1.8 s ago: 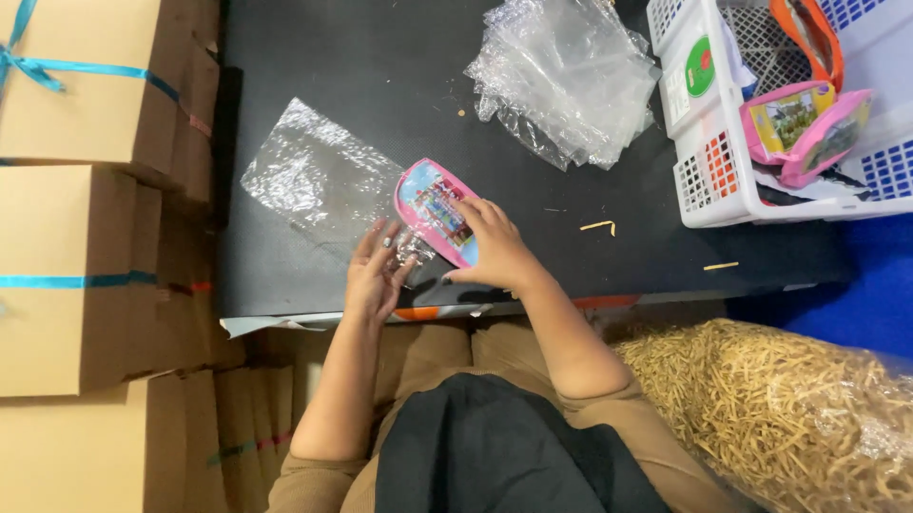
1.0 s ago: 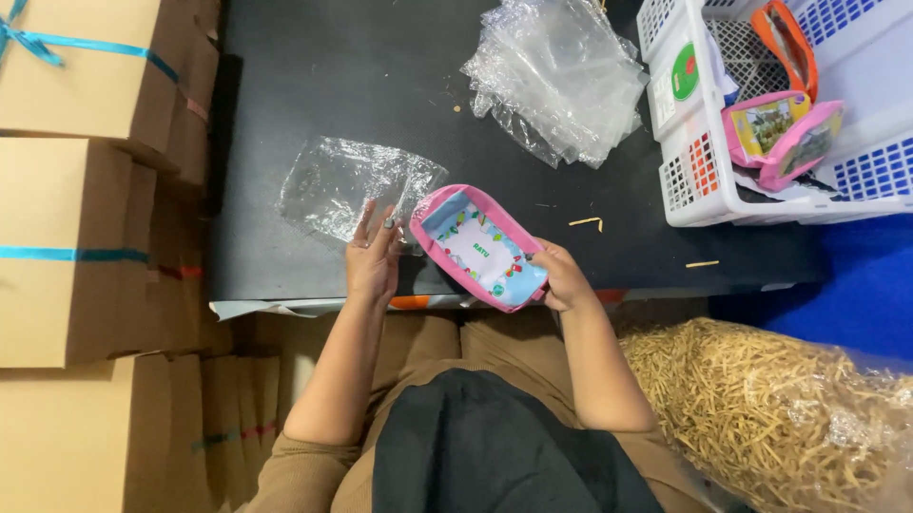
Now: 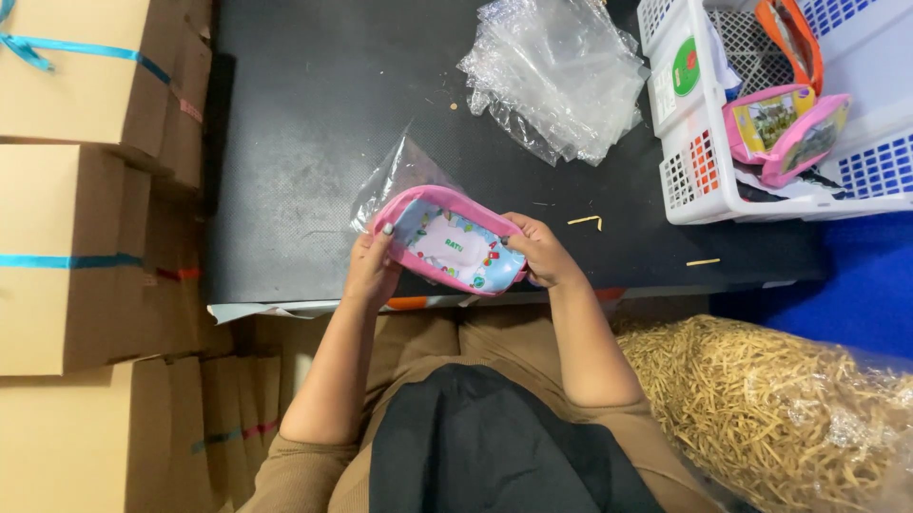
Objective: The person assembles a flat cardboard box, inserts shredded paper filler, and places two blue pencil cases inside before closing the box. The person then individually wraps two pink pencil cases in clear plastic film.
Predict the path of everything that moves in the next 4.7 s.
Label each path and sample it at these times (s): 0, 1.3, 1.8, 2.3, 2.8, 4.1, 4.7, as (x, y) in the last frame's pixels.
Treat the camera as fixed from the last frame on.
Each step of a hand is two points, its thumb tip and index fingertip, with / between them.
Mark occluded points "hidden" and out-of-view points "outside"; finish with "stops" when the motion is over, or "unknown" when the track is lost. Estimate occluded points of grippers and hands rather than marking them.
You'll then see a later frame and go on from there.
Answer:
pink and blue pencil case: (449, 241) (432, 186) (429, 188) (438, 205) stops
clear plastic bag: (407, 192) (436, 197) (430, 202) (434, 214) (433, 206) stops
left hand: (393, 228)/(396, 216) (422, 226)/(425, 221) (423, 226)/(423, 218) (459, 286)/(454, 260) (423, 246)/(409, 246) (432, 215)/(422, 185) (442, 218)/(429, 178)
right hand: (503, 247)/(490, 229) (465, 241)/(459, 226) (468, 288)/(461, 230) (473, 248)/(470, 248) (474, 241)/(470, 241) (479, 199)/(491, 157) (451, 215)/(452, 171)

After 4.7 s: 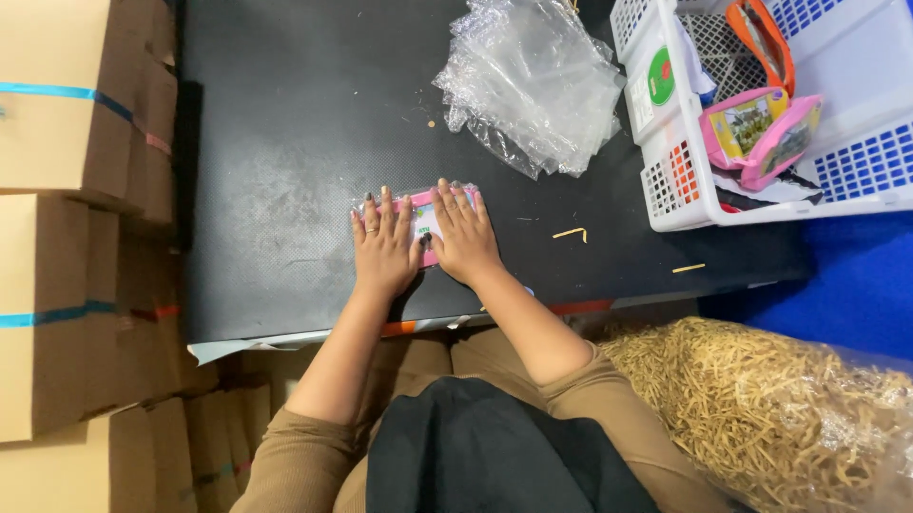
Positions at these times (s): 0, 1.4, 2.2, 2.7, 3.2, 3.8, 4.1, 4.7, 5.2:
pink and blue pencil case: (421, 225) (385, 203) (301, 187) (299, 201) stops
clear plastic bag: (418, 225) (385, 206) (300, 189) (297, 202) stops
clear plastic bag: hidden hidden (537, 70) (522, 72) (462, 201) (436, 225) (440, 230) (425, 218) (428, 216)
left hand: (424, 238)/(407, 198) (381, 225)/(360, 192) (297, 212)/(276, 200) (322, 225)/(306, 202) (462, 216)/(462, 191) (426, 228)/(431, 209) (426, 229)/(430, 210) (409, 235)/(409, 212) (347, 243)/(392, 206)
right hand: (432, 234)/(431, 190) (507, 210)/(509, 163) (530, 82)/(540, 43) (586, 110)/(584, 107) (541, 209)/(541, 207) (518, 214)/(522, 202) (523, 209)/(518, 210) (522, 258)/(529, 209) (519, 230)/(523, 229)

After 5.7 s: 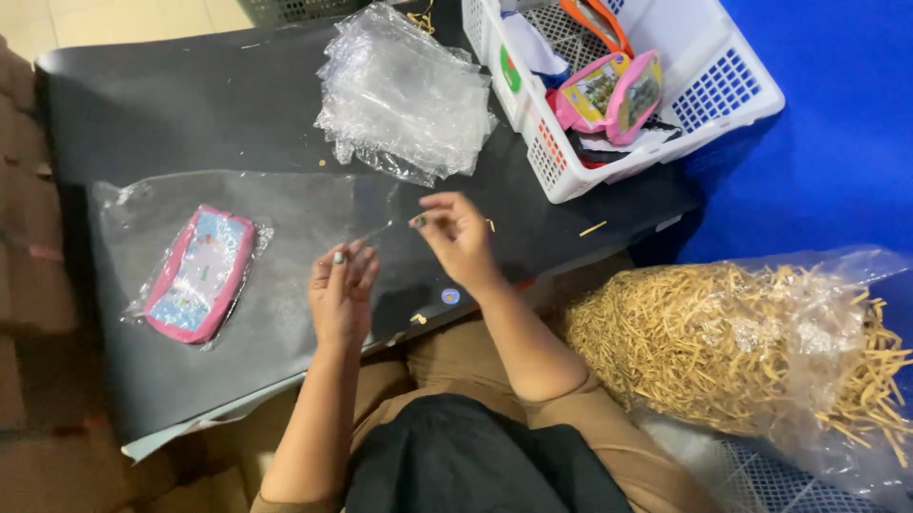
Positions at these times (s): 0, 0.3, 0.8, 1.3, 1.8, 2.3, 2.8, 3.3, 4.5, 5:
clear plastic bag: (250, 228) (209, 239) (227, 216) (208, 197) (212, 225) (205, 221) (231, 202) (232, 222) (252, 232) (316, 248)
pink and yellow pencil case: (635, 97) (645, 78) (657, 67) (431, 238) (415, 268) (408, 275) (384, 269) (359, 271) (324, 256) (312, 244)
left hand: (341, 256)/(345, 249) (297, 266)/(281, 247) (298, 263)/(291, 242) (304, 255)/(289, 233) (312, 272)/(280, 255) (315, 278)/(273, 252) (343, 285)/(310, 257) (296, 277)/(305, 276) (290, 285)/(297, 271) (347, 287)/(349, 268)
right hand: (417, 221)/(423, 204) (594, 72)/(599, 32) (654, 76)/(668, 66) (471, 245)/(472, 222) (451, 278)/(450, 256) (443, 284)/(444, 262) (421, 280)/(425, 244) (397, 283)/(402, 250) (399, 283)/(392, 252) (386, 272)/(380, 258)

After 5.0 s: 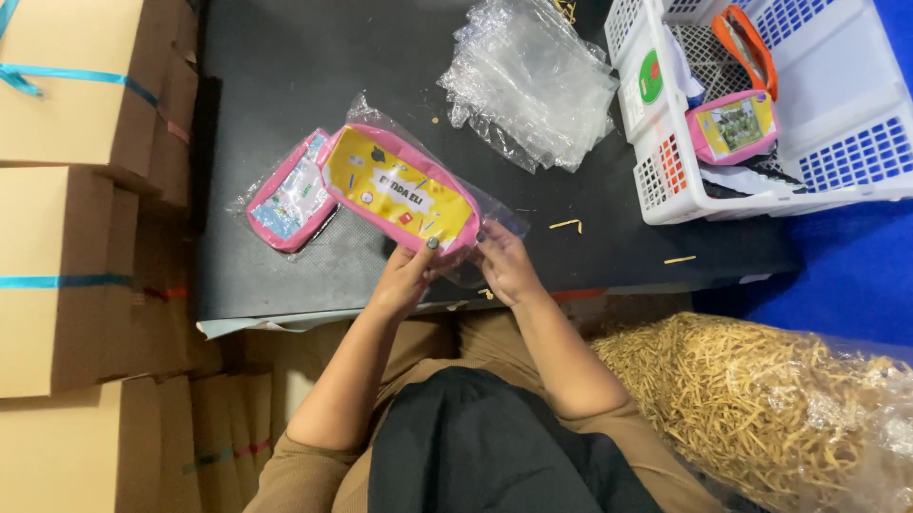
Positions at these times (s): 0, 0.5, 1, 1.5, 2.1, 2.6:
clear plastic bag: (417, 192) (425, 194) (419, 198) (417, 196) (417, 204) (438, 204)
pink and yellow pencil case: (399, 191) (429, 189) (426, 191) (422, 198) (421, 206) (441, 209)
left hand: (435, 237)/(439, 221) (431, 241)/(421, 218) (446, 291)/(409, 220) (415, 244)/(406, 252) (425, 247)/(408, 228) (421, 230)/(410, 208)
right hand: (473, 235)/(470, 220) (441, 286)/(443, 224) (460, 247)/(454, 243) (447, 240)/(449, 233) (469, 234)/(461, 230) (499, 210)/(518, 188)

